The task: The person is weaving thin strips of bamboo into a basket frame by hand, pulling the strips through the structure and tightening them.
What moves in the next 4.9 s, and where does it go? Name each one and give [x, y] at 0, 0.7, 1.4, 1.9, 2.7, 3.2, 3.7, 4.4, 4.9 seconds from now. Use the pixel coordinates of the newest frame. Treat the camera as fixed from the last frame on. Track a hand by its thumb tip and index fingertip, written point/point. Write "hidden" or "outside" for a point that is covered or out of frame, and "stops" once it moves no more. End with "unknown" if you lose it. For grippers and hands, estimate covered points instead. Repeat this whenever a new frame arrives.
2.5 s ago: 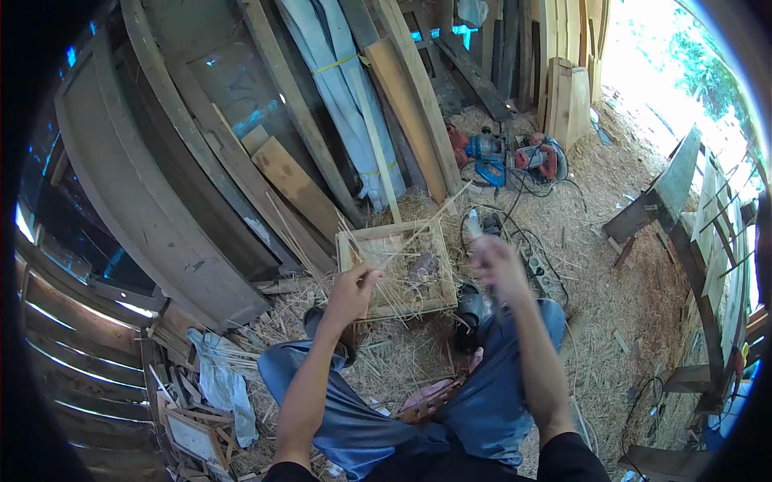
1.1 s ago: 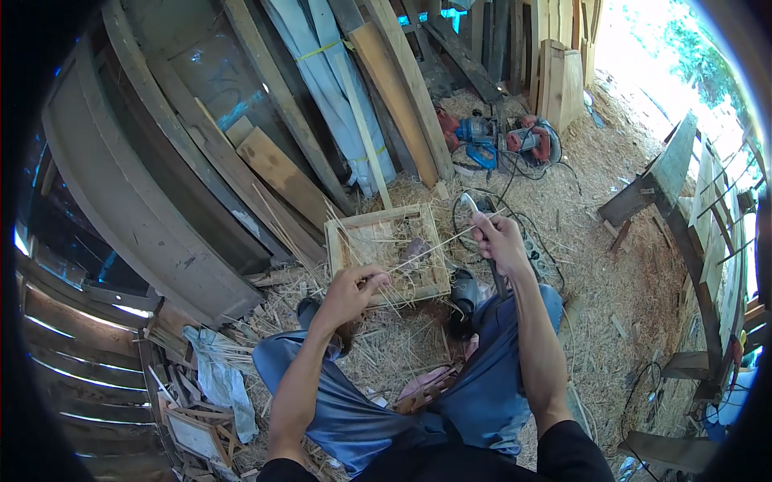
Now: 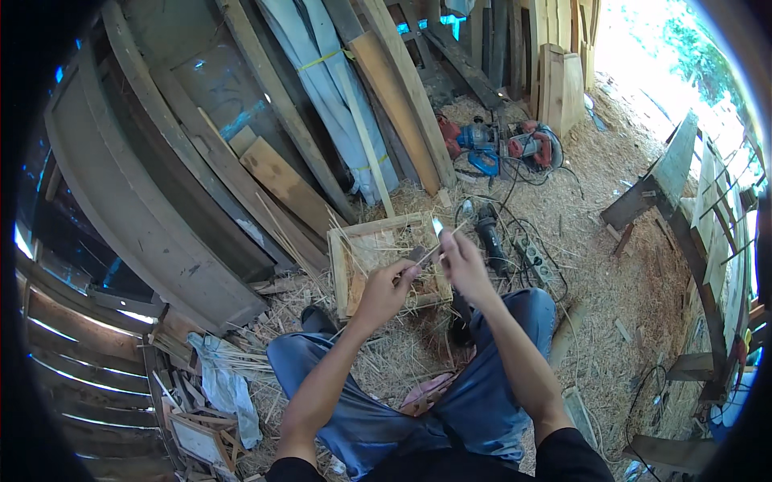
thin bamboo strip: [408, 272] [402, 284] [386, 293] [396, 284] [393, 288] [394, 288] [394, 288] [394, 293] [401, 275]
knife with long dark handle: [450, 259] [450, 266] [460, 259] [447, 267] [492, 255] [466, 266] [522, 251] [500, 246] [488, 242]
left hand: [415, 268]/[416, 267] [416, 277]/[417, 277] [406, 283]/[403, 279] [410, 274]/[408, 271] [408, 282]/[408, 273] [409, 285]/[412, 267] [408, 288]/[412, 274] [411, 280]/[409, 278] [410, 271]/[407, 270]
right hand: [444, 233]/[435, 245] [436, 246]/[437, 257] [450, 236]/[442, 247] [437, 244]/[425, 254] [486, 220]/[474, 228] [456, 234]/[445, 246] [518, 207]/[508, 210] [499, 212]/[485, 218] [481, 214]/[469, 219]

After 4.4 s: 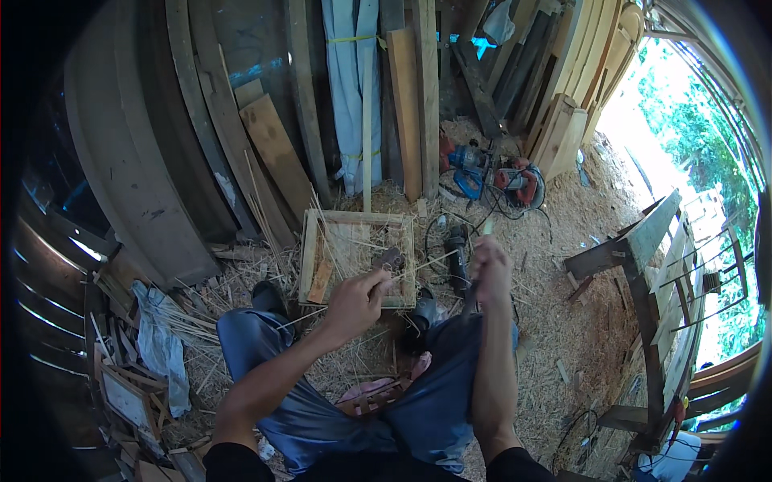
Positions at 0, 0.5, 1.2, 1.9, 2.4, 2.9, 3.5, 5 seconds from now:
thin bamboo strip: [369, 289] [378, 273] [393, 282] [388, 261] [396, 268] [392, 270] [403, 269] [379, 228]
knife with long dark handle: [478, 268] [468, 262] [472, 273] [511, 283] [462, 267] [428, 284] [438, 276] [441, 258]
left hand: [390, 280]/[388, 277] [389, 271]/[385, 269] [393, 282]/[391, 278] [365, 275]/[363, 273] [379, 274]/[377, 272] [376, 275]/[375, 276] [390, 276]/[386, 274] [379, 252]/[382, 250]
right hand: [486, 236]/[471, 238] [469, 234]/[456, 236] [472, 240]/[459, 249] [520, 241]/[508, 243] [459, 242]/[446, 245] [430, 260]/[419, 260] [428, 255]/[418, 261] [423, 252]/[427, 245]

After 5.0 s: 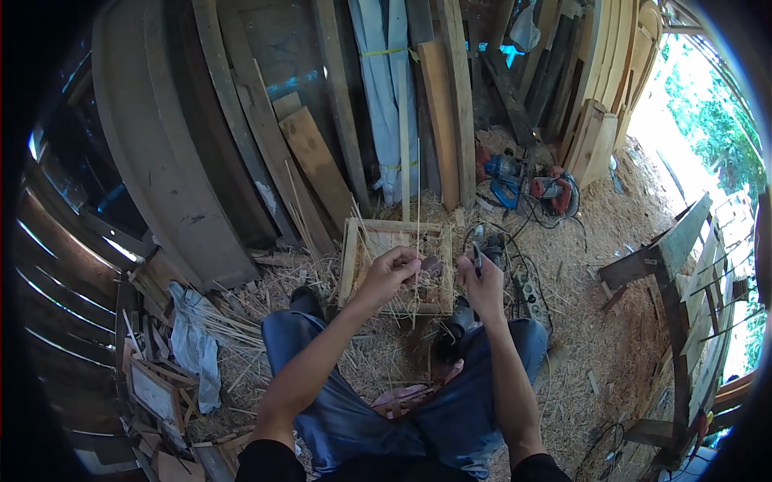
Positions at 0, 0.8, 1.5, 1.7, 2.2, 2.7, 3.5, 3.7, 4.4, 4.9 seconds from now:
thin bamboo strip: [419, 235] [395, 224] [469, 252] [480, 265] [454, 221] [472, 252] [474, 257] [470, 268] [452, 243] [467, 259]
knife with long dark handle: [478, 265] [444, 281] [532, 254] [522, 254] [442, 273] [450, 283] [474, 281] [489, 282] [482, 276] [467, 282]
left hand: [418, 259]/[421, 257] [420, 254]/[421, 257] [386, 258]/[386, 253] [422, 287]/[425, 281] [419, 259]/[423, 260] [426, 276]/[423, 274] [428, 278]/[424, 277] [424, 282]/[420, 280] [407, 270]/[404, 272] [426, 282]/[421, 283]
right hand: [461, 259]/[465, 252] [434, 282]/[442, 280] [524, 245]/[529, 242] [521, 246]/[523, 241] [444, 268]/[437, 258] [452, 261]/[437, 261] [472, 254]/[456, 261] [486, 253]/[471, 260] [482, 261]/[471, 258] [461, 259]/[447, 267]

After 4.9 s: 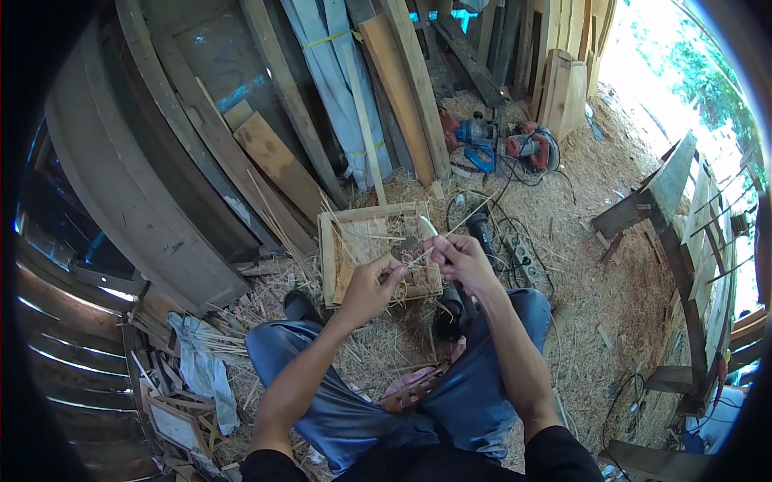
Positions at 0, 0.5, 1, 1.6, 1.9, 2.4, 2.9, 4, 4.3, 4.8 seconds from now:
thin bamboo strip: [444, 236] [448, 244] [447, 235] [442, 262] [418, 231] [446, 250] [451, 240] [441, 262] [424, 246] [436, 246]
knife with long dark handle: [448, 260] [472, 247] [438, 265] [506, 248] [449, 259] [473, 257] [446, 266] [483, 256] [505, 248] [473, 246]
left hand: [404, 267]/[400, 269] [401, 278]/[399, 279] [401, 272]/[402, 277] [390, 288]/[388, 294] [379, 269]/[382, 277] [395, 277]/[396, 287] [401, 276]/[401, 287] [395, 290]/[395, 299] [367, 283]/[366, 294] [397, 275]/[398, 284]
right hand: [436, 237]/[424, 248] [466, 228]/[451, 233] [427, 247]/[415, 257] [507, 214]/[496, 219] [447, 243]/[434, 242] [466, 226]/[452, 237] [434, 244]/[423, 256] [479, 226]/[473, 235] [511, 211]/[499, 216] [462, 221]/[459, 225]

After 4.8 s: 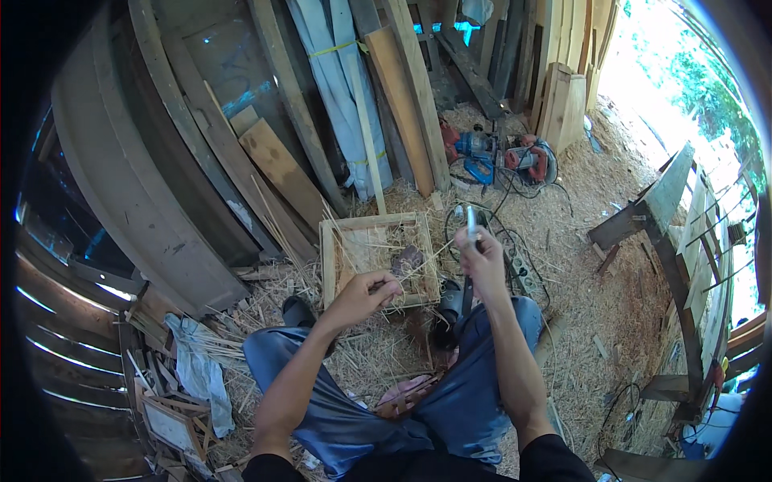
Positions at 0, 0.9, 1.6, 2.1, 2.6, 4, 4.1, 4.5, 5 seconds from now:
thin bamboo strip: [434, 255] [400, 221] [403, 221] [414, 242] [428, 247] [433, 244] [433, 243] [410, 253] [408, 254]
knife with long dark handle: [470, 255] [449, 252] [443, 254] [438, 256] [443, 257] [455, 253] [444, 259] [436, 259] [426, 261]
left hand: [396, 282]/[397, 292] [388, 245]/[392, 247] [390, 245]/[392, 244] [400, 256]/[403, 251] [405, 263]/[404, 257] [396, 259]/[394, 253] stops
right hand: [460, 231]/[457, 235] [441, 244]/[437, 245] [435, 249]/[429, 240] [436, 243]/[427, 238] [444, 240]/[433, 238] [448, 241]/[437, 251] [441, 245]/[429, 253] [437, 246]/[425, 253] [428, 250]/[416, 259]

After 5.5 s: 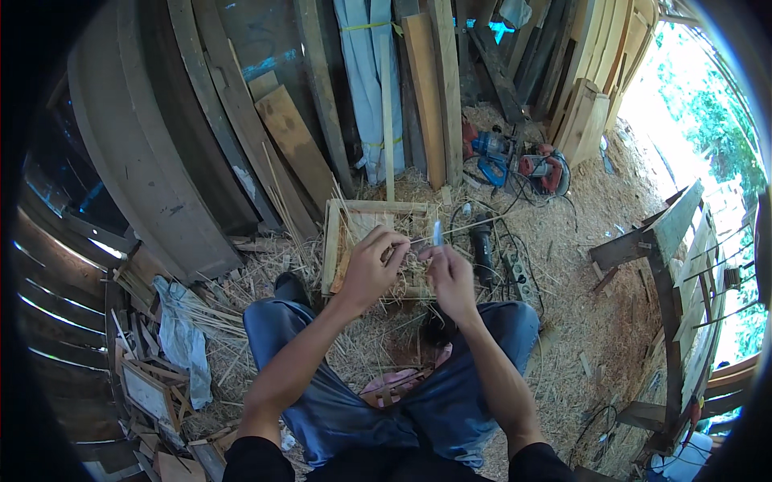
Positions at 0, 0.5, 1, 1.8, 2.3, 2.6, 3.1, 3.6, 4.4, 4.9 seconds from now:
thin bamboo strip: [434, 236] [460, 219] [445, 242] [452, 243] [457, 245] [470, 239] [457, 242] [436, 247] [438, 248] [402, 225]
knife with long dark handle: [438, 255] [435, 254] [452, 259] [483, 258] [437, 271] [450, 266] [468, 265] [504, 263] [500, 265] [534, 263]
left hand: [409, 245]/[405, 240] [406, 242]/[402, 238] [413, 254]/[409, 248] [398, 254]/[396, 248] [408, 256]/[405, 250] [413, 255]/[411, 250] [403, 258]/[400, 254] [375, 259]/[370, 256] [381, 258]/[377, 256] [355, 251]/[351, 249]
right hand: [443, 243]/[429, 253] [437, 245]/[420, 253] [448, 240]/[434, 239] [485, 233]/[470, 232] [444, 245]/[430, 247] [445, 245]/[429, 246] [465, 240]/[450, 241] [507, 232]/[493, 229] [501, 234]/[486, 232] [535, 233]/[522, 228]

